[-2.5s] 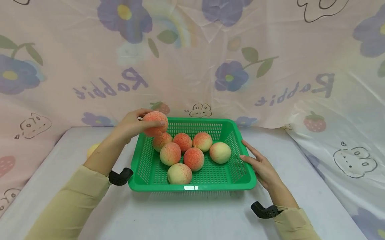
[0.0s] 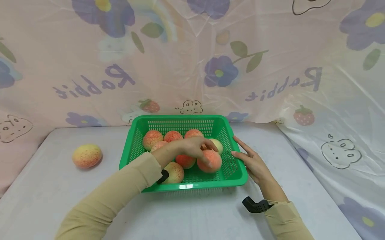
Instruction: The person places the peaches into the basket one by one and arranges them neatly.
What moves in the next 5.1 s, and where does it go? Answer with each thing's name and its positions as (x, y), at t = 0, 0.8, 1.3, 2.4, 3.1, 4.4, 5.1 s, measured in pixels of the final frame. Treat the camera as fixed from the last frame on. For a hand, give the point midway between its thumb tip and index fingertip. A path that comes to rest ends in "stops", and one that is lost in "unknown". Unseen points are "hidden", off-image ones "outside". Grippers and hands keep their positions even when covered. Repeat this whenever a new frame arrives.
red-speckled peach: (209, 161) (206, 169) stops
left hand: (217, 159) (205, 137) (182, 128) (126, 127) (104, 130) (90, 145) (94, 141)

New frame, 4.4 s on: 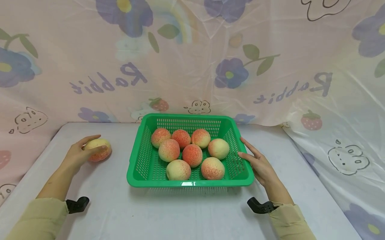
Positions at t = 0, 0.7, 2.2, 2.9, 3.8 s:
yellow peach with red blush: (99, 150) (100, 144) (142, 146) (155, 168) (156, 170)
left hand: (102, 140) (106, 136) (151, 143) (160, 157) (144, 143)

